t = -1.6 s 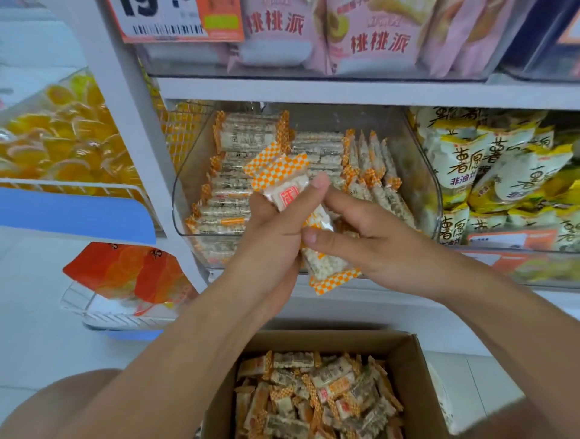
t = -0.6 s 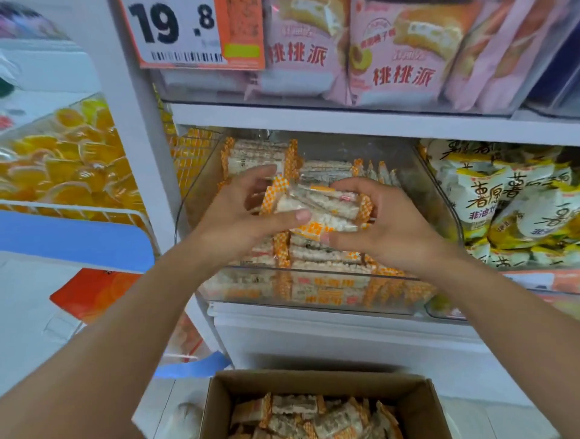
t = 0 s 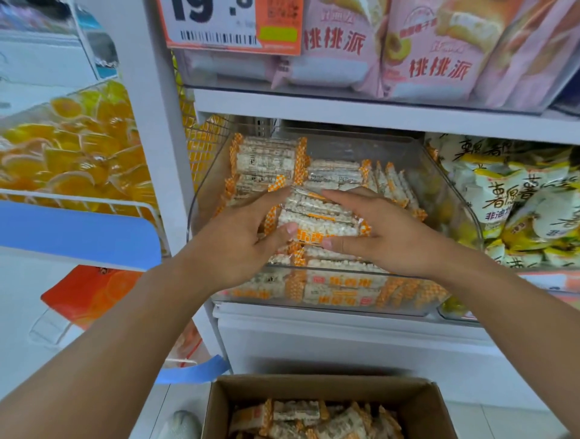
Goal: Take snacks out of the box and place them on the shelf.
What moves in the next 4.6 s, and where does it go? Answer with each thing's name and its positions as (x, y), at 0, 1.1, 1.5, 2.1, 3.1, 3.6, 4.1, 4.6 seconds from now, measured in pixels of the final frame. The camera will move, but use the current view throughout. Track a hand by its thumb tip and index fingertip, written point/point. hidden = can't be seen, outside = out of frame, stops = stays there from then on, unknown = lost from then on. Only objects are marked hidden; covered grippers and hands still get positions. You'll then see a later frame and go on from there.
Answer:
bunch of orange-checkered rice snack bars: (317, 218) (263, 176) (270, 178) (263, 182) (268, 195) (271, 196) (267, 193) (269, 207)
left hand: (296, 223)/(294, 183) (257, 214)/(240, 164) (257, 220)/(241, 167) (269, 215)/(256, 230) (263, 212)/(251, 176) (236, 216)/(245, 174) (238, 211)/(245, 181) (280, 230)/(269, 223)
right hand: (324, 241)/(317, 185) (246, 184)/(263, 145) (318, 193)/(327, 165) (279, 196)/(289, 189) (281, 174)/(296, 178) (279, 206)/(298, 182) (272, 196)/(296, 169) (325, 199)/(340, 191)

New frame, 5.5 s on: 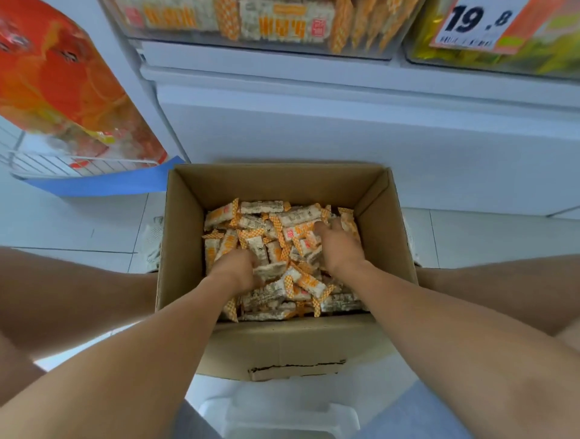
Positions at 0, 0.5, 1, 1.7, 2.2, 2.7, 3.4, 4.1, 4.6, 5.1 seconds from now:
left hand: (261, 279)/(253, 269) (273, 239)/(265, 237) outside outside outside outside outside outside (256, 273)/(214, 252) (250, 263)/(238, 274)
right hand: (341, 254)/(320, 226) (334, 273)/(337, 264) (326, 5)/outside outside outside outside outside outside (330, 256)/(319, 201) (309, 264)/(300, 221)

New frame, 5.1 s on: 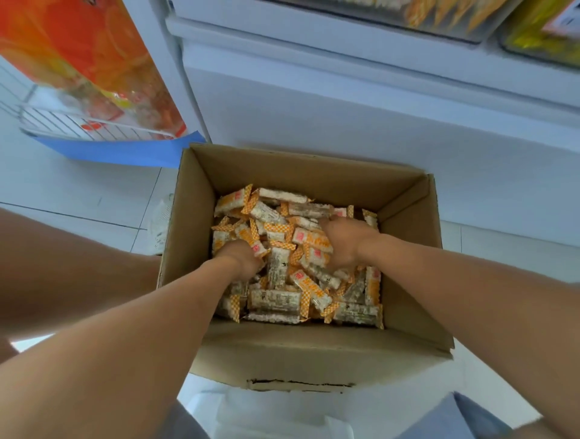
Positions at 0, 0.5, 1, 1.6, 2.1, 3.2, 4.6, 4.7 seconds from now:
bunch of orange-checkered rice snack bars: hidden hidden (340, 191) outside outside outside outside outside
left hand: (261, 258)/(247, 269) (243, 266)/(241, 269) (273, 190)/(287, 189) outside unknown
right hand: (325, 269)/(321, 219) (322, 299)/(332, 264) (376, 201)/(377, 167) outside outside outside outside outside

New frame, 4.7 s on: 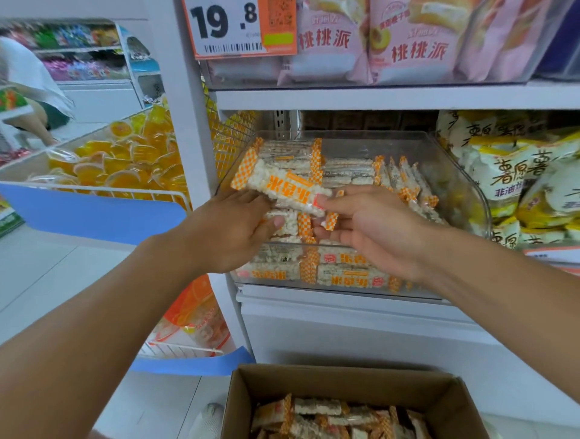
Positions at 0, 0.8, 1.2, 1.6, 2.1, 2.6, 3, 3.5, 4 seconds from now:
bunch of orange-checkered rice snack bars: (286, 224) (258, 219) stops
orange-checkered rice snack bar: (286, 187) (329, 351) (328, 371) (330, 371) (381, 348) (379, 285) hidden hidden hidden
bunch of orange-checkered rice snack bars: hidden hidden hidden hidden (435, 392) (446, 296) (417, 278) (422, 277) (412, 285)
left hand: (281, 218)/(268, 214) (341, 349)/(331, 348) (336, 369)/(331, 360) (341, 376)/(338, 371) (395, 334)/(397, 355) (448, 291)/(434, 276) (437, 255)/(433, 276) (468, 288)/(461, 257) (455, 248)/(466, 264)
right hand: (312, 201)/(318, 203) (376, 396)/(374, 367) outside/(410, 434) outside/(390, 419) (411, 335)/(399, 349) (430, 239)/(413, 233) (451, 195)/(426, 205) (405, 206)/(407, 213) (436, 275)/(395, 223)

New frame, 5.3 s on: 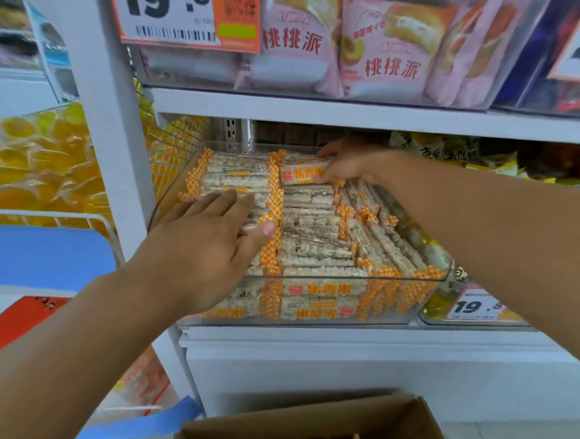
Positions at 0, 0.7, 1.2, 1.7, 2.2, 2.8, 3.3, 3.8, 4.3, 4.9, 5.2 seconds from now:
bunch of orange-checkered rice snack bars: hidden hidden hidden hidden hidden hidden hidden outside (397, 249) (404, 220) (408, 222)
left hand: (268, 223)/(257, 184) (267, 218)/(256, 190) (264, 220)/(254, 189) (267, 217)/(258, 184) (344, 355)/(316, 357) outside outside outside (399, 218)/(388, 223) (329, 137)/(345, 151) (340, 142)/(368, 158)
right hand: (311, 178)/(317, 153) (295, 180)/(288, 150) (304, 187)/(290, 157) (318, 181)/(314, 151) (422, 332)/(406, 362) outside outside outside (391, 344)/(400, 198) (398, 265)/(381, 193) (388, 254)/(376, 196)

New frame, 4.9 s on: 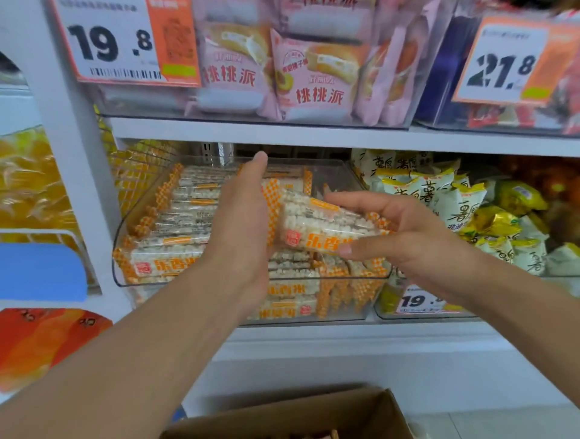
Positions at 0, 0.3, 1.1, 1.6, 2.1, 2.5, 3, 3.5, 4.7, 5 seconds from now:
bunch of orange-checkered rice snack bars: (322, 226) (325, 226) (278, 199) (273, 200) hidden hidden hidden (277, 192) stops
bunch of orange-checkered rice snack bars: hidden hidden hidden hidden hidden hidden outside (324, 382) (316, 235) (312, 233)
left hand: (269, 155)/(289, 166) (277, 159)/(305, 172) (215, 220)/(222, 194) (214, 218)/(227, 194) outside outside outside (294, 326)/(328, 342) (334, 293)/(305, 220) (296, 236)/(277, 217)
right hand: (333, 264)/(321, 202) (325, 255)/(318, 204) (269, 206)/(269, 169) (263, 190)/(267, 162) outside outside outside (330, 429)/(306, 373) (324, 256)/(325, 195) (323, 259)/(334, 176)

